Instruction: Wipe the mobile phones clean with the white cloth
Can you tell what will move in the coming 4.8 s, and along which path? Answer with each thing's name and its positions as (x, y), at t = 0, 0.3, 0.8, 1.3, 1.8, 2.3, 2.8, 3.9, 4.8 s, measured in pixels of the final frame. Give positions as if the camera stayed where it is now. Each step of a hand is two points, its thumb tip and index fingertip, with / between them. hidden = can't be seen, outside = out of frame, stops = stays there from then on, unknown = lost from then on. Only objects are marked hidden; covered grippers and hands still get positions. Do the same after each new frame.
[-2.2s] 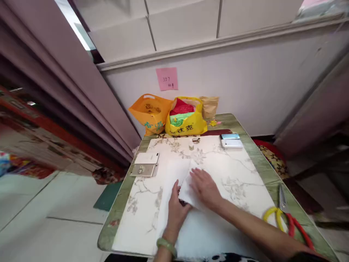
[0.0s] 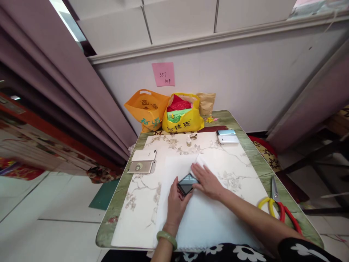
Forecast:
silver keypad mobile phone: (188, 183) (192, 180) (190, 181) (185, 188) (182, 179) (181, 194) (179, 198) (186, 187) (192, 185)
white cloth: (200, 205) (206, 207) (205, 205) (196, 207) (209, 199) (194, 211) (195, 212) (198, 209) (202, 207)
left hand: (189, 193)/(177, 178) (188, 192)/(178, 178) (184, 193)/(184, 192) (184, 193)/(186, 186) (179, 192)/(178, 186) (184, 194)/(185, 192) (182, 197)/(183, 194) (185, 195)/(186, 192) (189, 197)/(181, 181)
right hand: (192, 186)/(190, 168) (212, 169)/(214, 157) (210, 163)/(212, 166) (193, 186)/(184, 178) (222, 152)/(224, 158) (188, 183)/(187, 187) (186, 186)/(182, 176) (195, 175)/(190, 167) (216, 160)/(214, 167)

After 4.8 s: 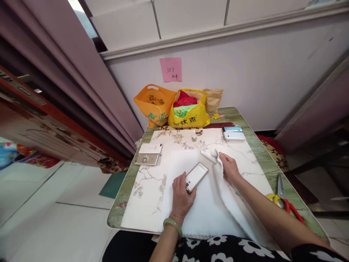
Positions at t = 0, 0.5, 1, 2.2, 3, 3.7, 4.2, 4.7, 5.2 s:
silver keypad mobile phone: (196, 177) (192, 176) (185, 182) (185, 184) (192, 179) (196, 177) (186, 180) (196, 179) (194, 182)
white cloth: (205, 198) (201, 198) (198, 199) (198, 200) (202, 199) (205, 195) (200, 200) (204, 199) (203, 199)
left hand: (193, 188)/(186, 173) (194, 187)/(180, 169) (190, 188)/(179, 171) (192, 188)/(182, 171) (193, 189)/(182, 171) (191, 189)/(183, 171) stops
right hand: (221, 154)/(219, 161) (204, 160)/(200, 162) (190, 192)/(183, 184) (188, 186)/(184, 185) (196, 168)/(196, 168) (219, 150)/(219, 152) (193, 173)/(192, 173) (202, 165)/(203, 165) (197, 170)/(199, 171)

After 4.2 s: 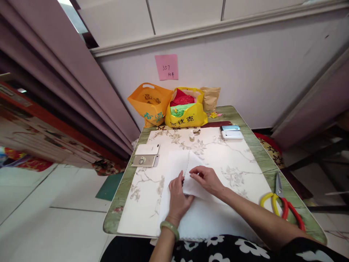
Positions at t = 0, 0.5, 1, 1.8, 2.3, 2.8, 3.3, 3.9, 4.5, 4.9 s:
silver keypad mobile phone: (184, 181) (194, 180) (193, 183) (194, 179) (182, 190) (183, 189) (192, 176) (183, 192) (201, 186) (201, 183)
white cloth: (198, 202) (202, 200) (201, 201) (206, 199) (196, 201) (196, 202) (205, 199) (197, 203) (206, 200) (210, 195)
left hand: (190, 193)/(182, 172) (192, 192)/(182, 173) (193, 192)/(183, 173) (187, 188)/(185, 187) (184, 188)/(185, 189) (185, 188)/(186, 187) (187, 188)/(186, 186) (185, 189)/(187, 187) (203, 201)/(194, 188) (200, 200)/(195, 181)
right hand: (191, 175)/(190, 175) (200, 165)/(202, 166) (195, 170)/(197, 171) (216, 152)/(214, 156) (184, 180)/(184, 183) (185, 178)/(187, 181) (200, 161)/(202, 165) (185, 180)/(185, 182) (208, 159)/(209, 162) (226, 146)/(224, 149)

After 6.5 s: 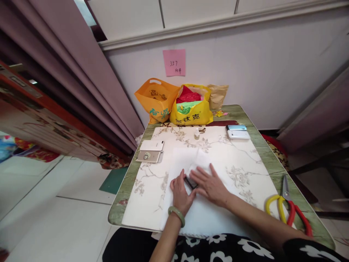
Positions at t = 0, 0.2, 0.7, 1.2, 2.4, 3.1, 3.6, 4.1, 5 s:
silver keypad mobile phone: (191, 181) (187, 185) (198, 177) (200, 174) (190, 184) (203, 180) (204, 180) (196, 176) (194, 186)
white cloth: (204, 198) (203, 199) (208, 196) (212, 196) (204, 201) (213, 195) (215, 197) (214, 197) (208, 204)
left hand: (194, 188)/(184, 171) (194, 187)/(184, 170) (195, 188)/(186, 171) (197, 188)/(188, 176) (195, 190)/(192, 179) (199, 192)/(192, 180) (198, 192)/(193, 180) (192, 189)/(190, 181) (195, 189)/(194, 182)
right hand: (195, 193)/(189, 176) (194, 196)/(189, 177) (205, 174)/(205, 160) (219, 168)/(217, 165) (195, 181)/(193, 168) (215, 162)/(216, 152) (215, 174)/(216, 167) (223, 165)/(222, 165) (198, 190)/(194, 172)

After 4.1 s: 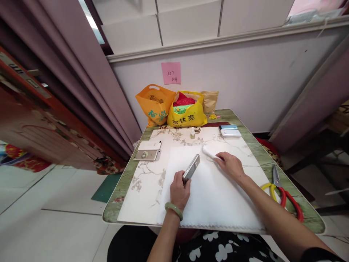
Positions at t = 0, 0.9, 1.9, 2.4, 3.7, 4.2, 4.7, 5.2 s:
silver keypad mobile phone: (191, 168) (189, 177) (191, 169) (189, 169) (185, 177) (187, 179) (197, 171) (186, 179)
white cloth: (210, 189) (203, 191) (204, 190) (203, 191) (197, 194) (199, 192) (205, 190) (202, 192)
left hand: (188, 180)/(186, 173) (190, 181)/(190, 174) (190, 181)/(190, 175) (188, 178)/(184, 170) (189, 184)/(186, 173) (192, 184)/(186, 173) (195, 182)/(188, 173) (190, 178)/(188, 181)
right hand: (216, 158)/(216, 158) (193, 179)/(189, 163) (201, 157)/(197, 150) (200, 163)/(198, 160) (191, 180)/(187, 178) (190, 170)/(191, 172) (204, 154)/(206, 157) (191, 167)/(190, 169)

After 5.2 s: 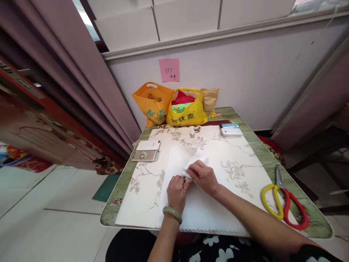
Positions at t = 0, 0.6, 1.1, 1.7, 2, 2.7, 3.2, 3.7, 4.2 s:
silver keypad mobile phone: (185, 180) (193, 169) (195, 167) (194, 168) (183, 183) (190, 173) (184, 173) (193, 170) (196, 169)
left hand: (189, 179)/(188, 183) (189, 180)/(188, 180) (189, 179)/(188, 179) (189, 179)/(187, 181) (185, 182)/(186, 181) (188, 181)/(188, 182) (183, 176)/(182, 172) (197, 167)/(197, 164) (201, 169)/(200, 164)
right hand: (190, 168)/(189, 170) (201, 153)/(200, 156) (206, 153)/(203, 157) (208, 149)/(207, 152) (182, 173)/(186, 178) (194, 159)/(197, 162) (217, 148)/(215, 154) (200, 158)/(198, 158) (204, 156)/(197, 158)

